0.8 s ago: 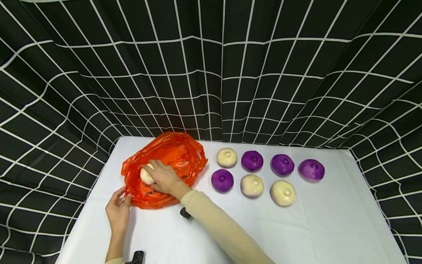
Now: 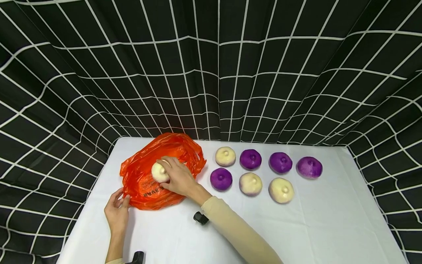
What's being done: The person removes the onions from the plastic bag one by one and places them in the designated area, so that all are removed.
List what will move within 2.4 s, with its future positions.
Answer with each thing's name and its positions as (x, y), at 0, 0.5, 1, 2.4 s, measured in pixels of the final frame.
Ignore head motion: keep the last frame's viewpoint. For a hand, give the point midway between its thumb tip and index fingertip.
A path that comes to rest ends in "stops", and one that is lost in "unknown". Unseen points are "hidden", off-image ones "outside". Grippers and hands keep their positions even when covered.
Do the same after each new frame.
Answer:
white onion: (160, 172) (179, 158) (220, 150) (316, 183)
right hand: (162, 173) (180, 159) (221, 150) (319, 183)

